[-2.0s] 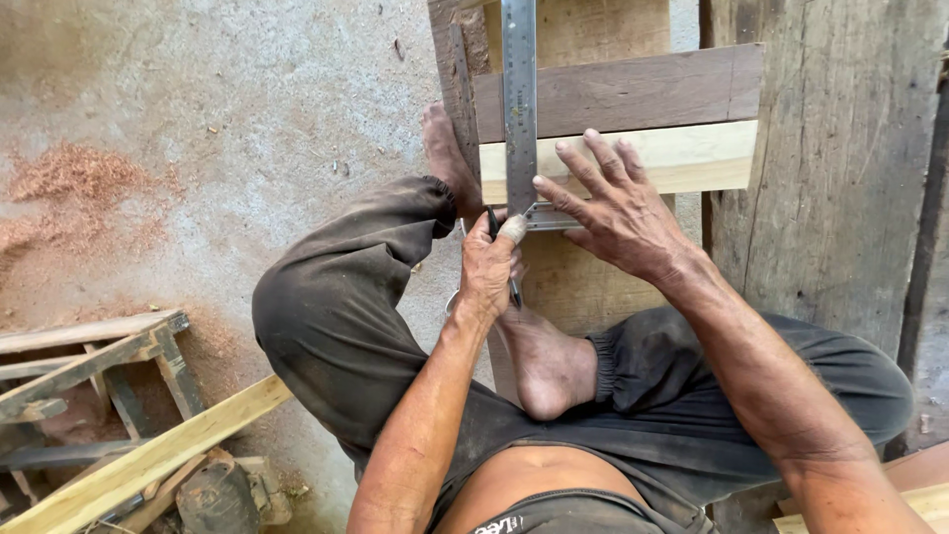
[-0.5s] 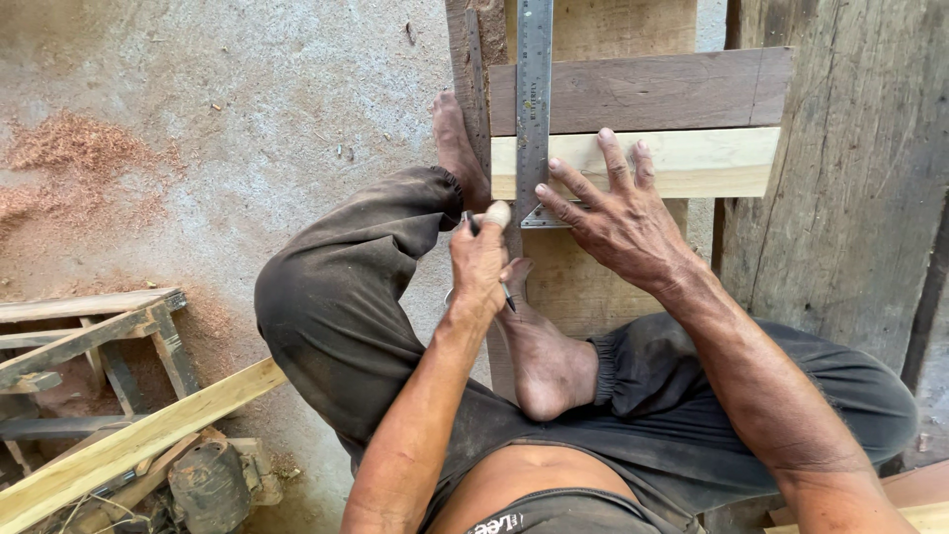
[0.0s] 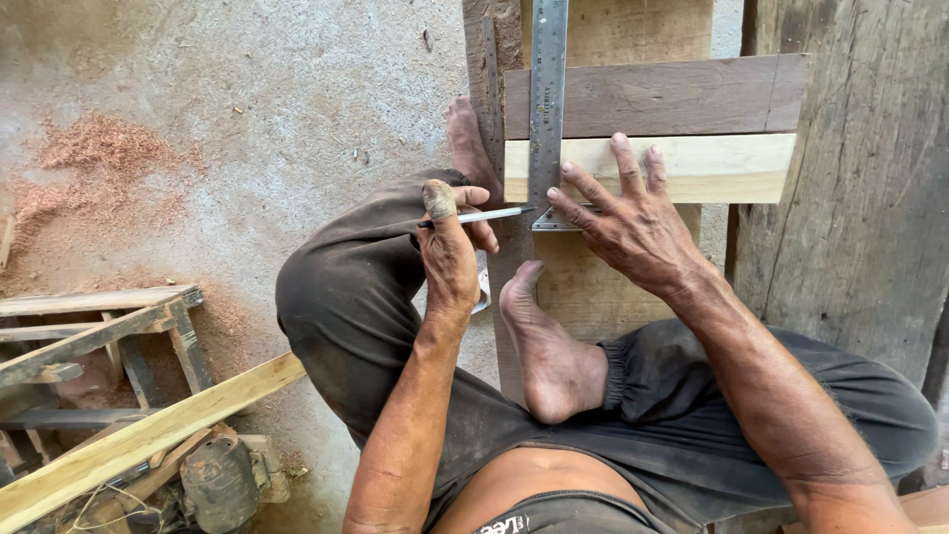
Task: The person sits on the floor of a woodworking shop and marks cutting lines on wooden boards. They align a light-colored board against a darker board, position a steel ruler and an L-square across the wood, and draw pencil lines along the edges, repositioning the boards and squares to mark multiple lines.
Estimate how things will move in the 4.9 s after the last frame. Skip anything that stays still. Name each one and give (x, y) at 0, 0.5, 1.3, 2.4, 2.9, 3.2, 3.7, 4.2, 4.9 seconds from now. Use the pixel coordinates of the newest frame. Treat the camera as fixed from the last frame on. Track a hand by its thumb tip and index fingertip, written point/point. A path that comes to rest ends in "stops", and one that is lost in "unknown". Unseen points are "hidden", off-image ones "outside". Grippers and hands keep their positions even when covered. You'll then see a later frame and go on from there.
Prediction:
steel L-square: (546, 126) (548, 125) (547, 124) (545, 126) (548, 122) (601, 145) (680, 122) (691, 115) (707, 113)
white pen with black ends: (477, 217) (480, 201) (491, 195) (503, 187) (489, 273) (542, 273) (543, 267) (523, 229) hidden
left hand: (429, 189)/(484, 198) (456, 193)/(490, 187) (497, 192)/(502, 176) (512, 187)/(513, 166) (506, 260)/(505, 260) (569, 271)/(567, 248) (618, 285)/(620, 234) (578, 248)/(594, 230) (586, 239)/(603, 198)
right hand: (590, 238)/(552, 196) (593, 239)/(555, 196) (590, 236)/(553, 196) (592, 235)/(552, 196) (594, 237)/(566, 198) (627, 256)/(624, 216) (673, 249)/(674, 209) (667, 231)/(693, 210) (624, 235)/(624, 195)

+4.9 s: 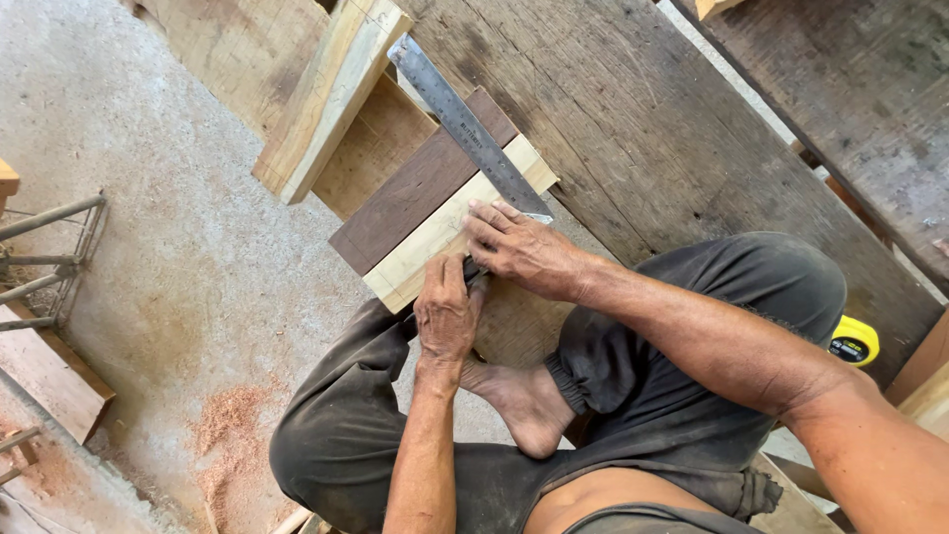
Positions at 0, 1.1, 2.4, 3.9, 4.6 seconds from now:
steel L-square: (479, 144) (477, 145) (449, 111) (614, 132) (632, 100)
white pen with black ends: hidden hidden (487, 147) hidden (316, 248)
plain pale wooden board: (457, 224) (457, 224) (457, 224) (464, 210) (337, 93)
left hand: (479, 285)/(460, 253) (480, 286)/(463, 258) (509, 141)/(503, 151) (380, 255)/(392, 263) (246, 199)/(273, 183)
right hand: (500, 265)/(473, 240) (504, 266)/(474, 241) (512, 271)/(472, 247) (567, 239)/(556, 230) (583, 216)/(581, 201)

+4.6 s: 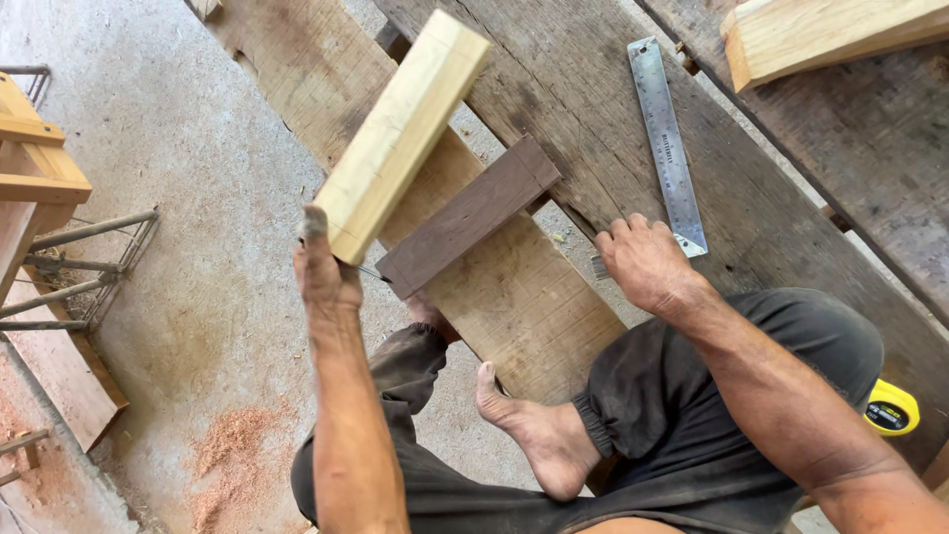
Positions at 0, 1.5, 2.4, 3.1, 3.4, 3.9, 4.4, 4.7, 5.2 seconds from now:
white pen with black ends: (365, 271) (731, 82) (430, 337) (419, 329) (417, 330) (420, 330) (425, 337) stops
plain pale wooden board: (400, 136) (364, 163) stops
light wooden board with red streak: (838, 30) outside (502, 273) (497, 248) (499, 251) (502, 255) (509, 264) stops
left hand: (314, 221)/(333, 211) (780, 129)/(732, 37) (464, 338)/(407, 298) (440, 311)/(411, 287) (441, 311)/(411, 288) (445, 316)/(416, 289) (451, 323)/(424, 295) stops
right hand: (616, 264)/(614, 250) (618, 237)/(624, 220) (585, 225)/(599, 214) (576, 200)/(572, 163) (578, 200)/(570, 165) (586, 203)/(579, 172) (592, 206)/(587, 176) stops

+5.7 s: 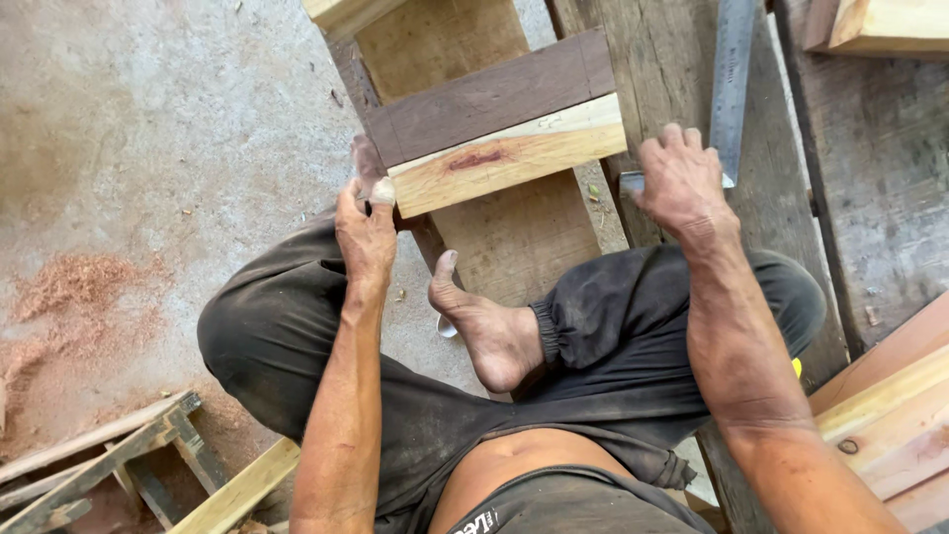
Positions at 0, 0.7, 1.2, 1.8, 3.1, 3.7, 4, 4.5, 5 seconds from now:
steel L-square: (730, 89) (680, 64) (433, 134) (411, 133) (415, 136) (412, 123) (421, 117) (424, 122) (419, 138)
white pen with black ends: (366, 206) (442, 242) (454, 264) (458, 269) (447, 274) (455, 263) (456, 263) (461, 266) (458, 273)
left hand: (391, 183)/(360, 179) (472, 230)/(468, 207) (451, 213)/(452, 213) (444, 206)/(444, 219) (437, 212)/(444, 231) (443, 204)/(450, 214) (445, 202)/(453, 211) (450, 203)/(456, 213) (443, 211)/(451, 222)
right hand: (634, 189)/(649, 158) (630, 164)/(648, 119) (537, 235)/(529, 192) (496, 237)/(435, 189) (493, 234)/(436, 190) (491, 217)/(445, 186) (495, 211)/(453, 180) (501, 217)/(457, 185) (492, 227)/(448, 198)

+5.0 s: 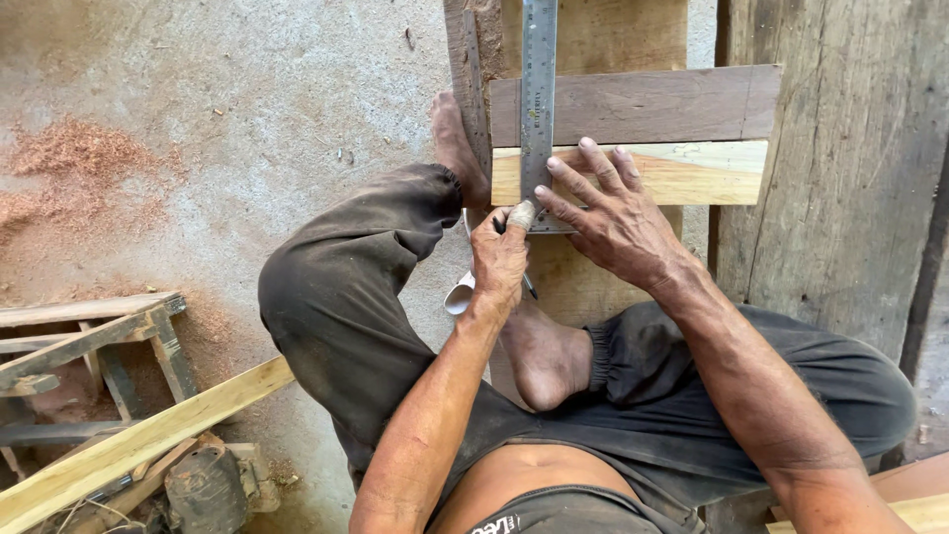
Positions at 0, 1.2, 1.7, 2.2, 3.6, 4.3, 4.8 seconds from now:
white pen with black ends: (522, 273) (520, 274) (521, 274) (521, 275) (463, 195) (500, 197) (504, 215)
left hand: (527, 205)/(530, 218) (523, 203)/(529, 216) (522, 203)/(527, 220) (524, 204)/(531, 214) (460, 189)/(465, 185) (519, 207)/(506, 183) (522, 280)/(508, 271)
right hand: (572, 237)/(539, 195) (569, 242)/(537, 195) (570, 242)/(536, 195) (569, 240)/(536, 195) (564, 236)/(531, 192) (564, 239)/(531, 192) (580, 230)/(567, 194)

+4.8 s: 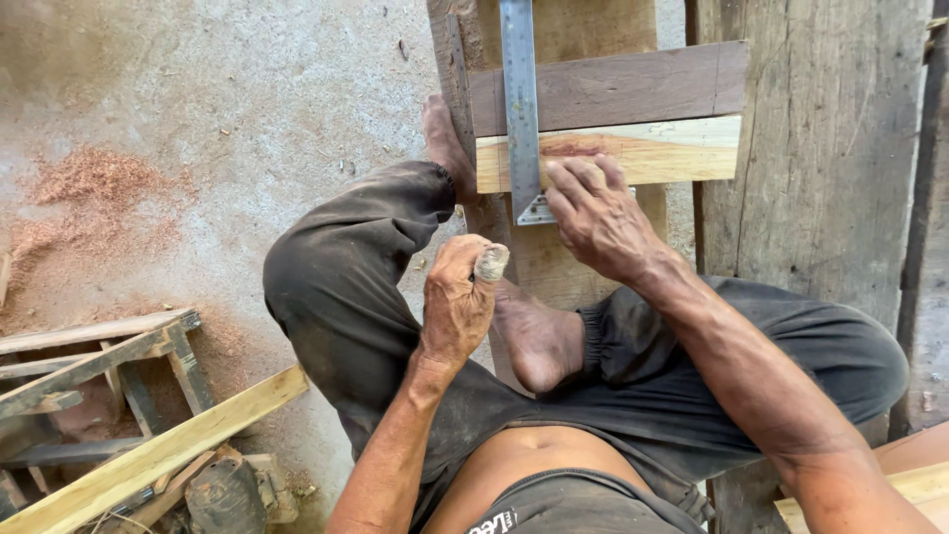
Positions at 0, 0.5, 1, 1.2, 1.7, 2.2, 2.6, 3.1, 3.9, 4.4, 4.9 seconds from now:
steel L-square: (522, 119) (622, 112) (625, 106) (633, 100) (668, 95) (667, 96) (667, 96) (668, 96) (663, 99) (674, 77) (670, 31)
white pen with black ends: (490, 201) (495, 218) (499, 232) (497, 224) (499, 208) (494, 209) hidden hidden (659, 116) (699, 157) (709, 91)
left hand: (506, 257)/(496, 253) (620, 271)/(604, 221) (572, 244)/(579, 207) (566, 234)/(579, 198) (569, 224)/(580, 189) (571, 229)/(573, 191) (573, 231)/(572, 195) (573, 231)/(571, 195) (710, 93)/(665, 118) (720, 161)/(706, 160) (727, 112)/(717, 114)
right hand: (567, 214)/(552, 179) (637, 222)/(640, 200) (635, 221)/(681, 186) (616, 230)/(641, 190) (605, 218)/(602, 190) (604, 225)/(603, 196) (605, 225)/(603, 197) (607, 226)/(604, 197) (608, 229)/(599, 197) (601, 221)/(594, 180) (607, 228)/(599, 194)

